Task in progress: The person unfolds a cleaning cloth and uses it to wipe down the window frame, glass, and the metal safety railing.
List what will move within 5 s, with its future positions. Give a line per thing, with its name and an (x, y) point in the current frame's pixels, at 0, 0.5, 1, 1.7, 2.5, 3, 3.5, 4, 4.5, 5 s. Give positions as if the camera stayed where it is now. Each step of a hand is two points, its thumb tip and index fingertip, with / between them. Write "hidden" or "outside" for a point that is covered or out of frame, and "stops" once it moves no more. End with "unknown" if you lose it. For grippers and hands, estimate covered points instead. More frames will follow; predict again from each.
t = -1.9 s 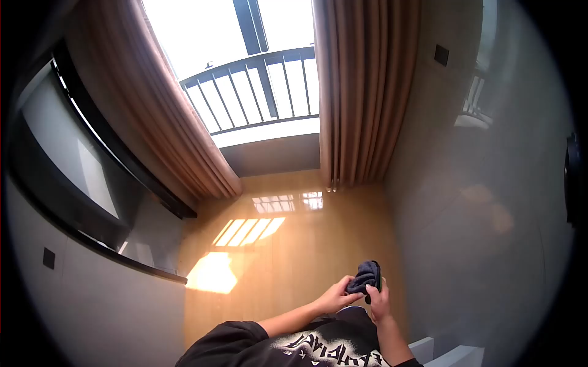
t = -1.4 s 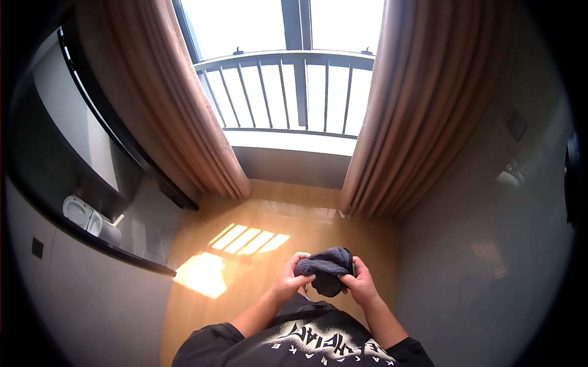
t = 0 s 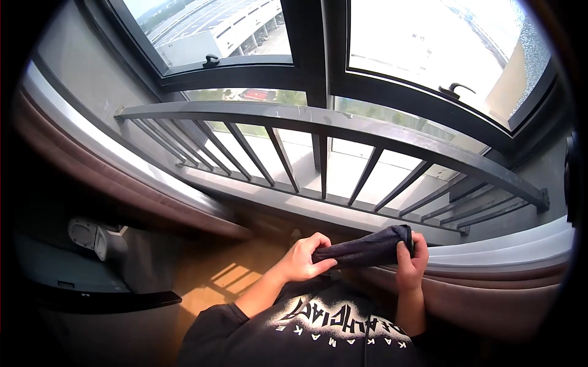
green and dark gray cleaning cloth: (364, 250) (347, 116) (210, 100) (215, 112) (246, 49) outside outside outside outside outside
left hand: (332, 262)/(329, 246) (321, 127)/(323, 111) (192, 111)/(191, 107) (186, 137)/(182, 128) (230, 30)/(227, 27) outside unknown
right hand: (400, 244)/(402, 240) (384, 104)/(390, 100) (236, 93)/(234, 86) (250, 98)/(247, 81) (271, 108)/(263, 87) (266, 91)/(268, 72) (294, 88)/(297, 70) (301, 92)/(304, 85) (299, 91)/(302, 90) (299, 93)/(301, 95)

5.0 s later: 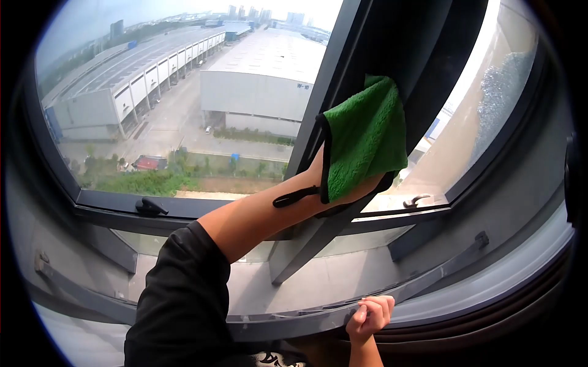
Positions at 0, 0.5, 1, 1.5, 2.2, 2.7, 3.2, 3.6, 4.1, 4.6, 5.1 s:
green and dark gray cleaning cloth: (365, 138) (391, 102) (384, 92) (406, 72) outside (289, 108) (256, 130) (231, 150) (257, 110) (249, 196) (247, 234)
left hand: (378, 176)/(390, 154) (391, 143)/(397, 113) (380, 136)/(387, 115) (407, 109)/(419, 74) unknown
right hand: (364, 307)/(363, 306) (362, 307)/(362, 307) (362, 306)/(363, 307) (359, 307)/(361, 307) (369, 308)/(370, 311) (380, 310)/(379, 312) (371, 308)/(370, 310) (369, 309)/(374, 312) (363, 312)/(369, 314) (360, 315)/(366, 315) (355, 307)/(355, 305)

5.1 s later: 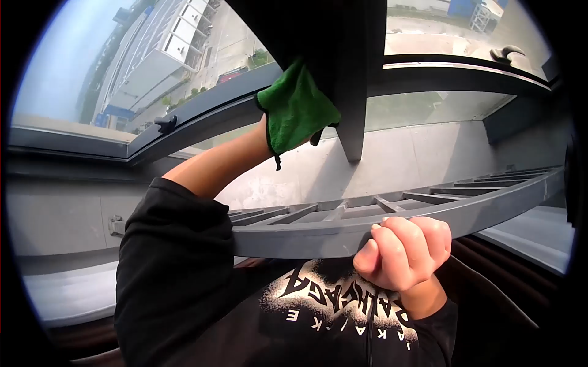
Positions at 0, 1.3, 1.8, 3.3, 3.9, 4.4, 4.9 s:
green and dark gray cleaning cloth: (296, 110) (320, 151) (320, 151) (326, 171) (313, 269) (331, 316) (424, 351)
left hand: (314, 120)/(321, 112) (294, 135)/(280, 135) (323, 267)/(326, 262) (317, 175)/(313, 167) (274, 296)/(284, 271) (299, 343)/(312, 316) (403, 356)/(428, 344)
right hand: (377, 239)/(384, 231) (386, 235)/(393, 230) (414, 290)/(415, 290) (378, 301)/(379, 302) (389, 296)/(389, 295) (399, 289)/(400, 285) (416, 321)/(424, 300)

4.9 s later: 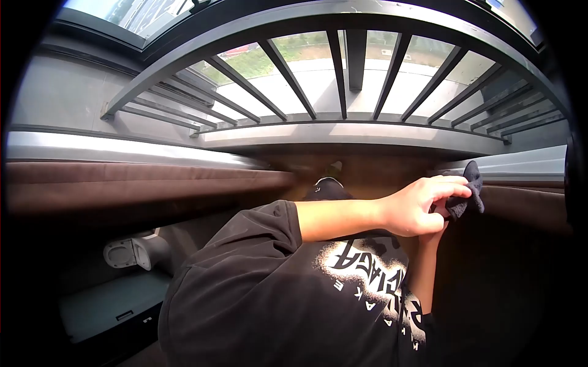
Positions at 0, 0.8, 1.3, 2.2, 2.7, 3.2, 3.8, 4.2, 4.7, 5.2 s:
green and dark gray cleaning cloth: (467, 191) (294, 118) (89, 139) (126, 112) (149, 113) (139, 105) (178, 115) (196, 122) (147, 116) (140, 120)
left hand: (435, 221)/(466, 194) (276, 144)/(274, 117) (88, 143)/(78, 148) (127, 100)/(120, 106) (148, 111)/(142, 113) (122, 102)/(123, 100) (178, 113)/(178, 112) (193, 121)/(194, 123) (168, 110)/(169, 110) (169, 112)/(172, 111)
right hand: (435, 196)/(437, 178) (384, 179)/(383, 175) (317, 114)/(315, 116) (198, 16)/(201, 15) (193, 37)/(186, 38) (196, 28)/(186, 31) (196, 30)/(206, 14) (183, 37)/(196, 19) (188, 33)/(183, 18) (183, 31)/(182, 16)

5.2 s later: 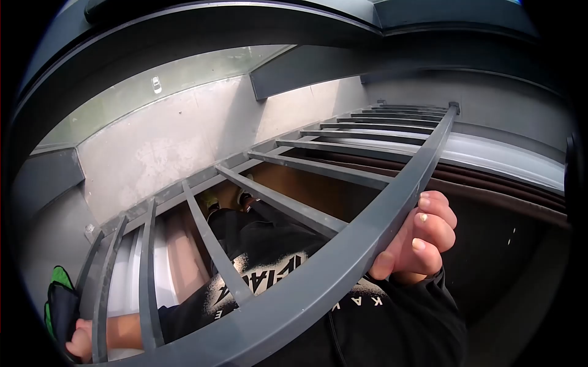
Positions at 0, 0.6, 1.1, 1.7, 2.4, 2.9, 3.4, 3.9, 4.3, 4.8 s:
green and dark gray cleaning cloth: (61, 307) (89, 241) (92, 230) hidden (92, 232) (111, 315) (94, 334) (103, 240) (102, 239) (88, 341)
left hand: (71, 256)/(70, 251) (84, 246)/(81, 243) (90, 234)/(85, 235) unknown
right hand: (389, 253)/(418, 239) (397, 266)/(420, 222) (403, 240)/(423, 223) (408, 234)/(433, 210) (396, 243)/(424, 222) (399, 228)/(412, 223) (389, 238)/(389, 238) (391, 252)/(397, 242) (365, 298)/(373, 273) (382, 255)/(388, 237)

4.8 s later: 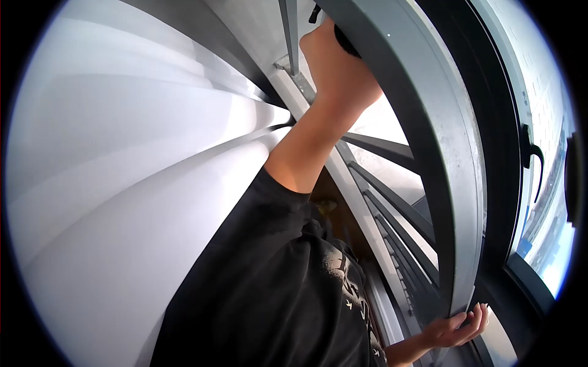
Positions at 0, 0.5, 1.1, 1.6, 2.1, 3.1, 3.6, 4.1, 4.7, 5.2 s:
green and dark gray cleaning cloth: (344, 39) (320, 90) (347, 57) (346, 51) (365, 48) (395, 47) (333, 98) (332, 103) (318, 127) (395, 156)
left hand: (375, 36)/(358, 36) (330, 96)/(323, 92) (365, 73)/(352, 68) (377, 58)/(360, 45) (324, 99)/(318, 96) (388, 51)/(377, 37) (332, 102)/(329, 97) (344, 100)/(338, 94) (258, 171)/(314, 75) (399, 169)/(417, 130)
right hand: (467, 314)/(481, 304) (468, 315)/(476, 299) (464, 316)/(480, 303) (461, 320)/(478, 305) (464, 324)/(477, 308) (466, 304)/(480, 293) (462, 318)/(477, 303) (468, 308)/(478, 296) (471, 294)/(475, 293) (469, 293)/(472, 295)

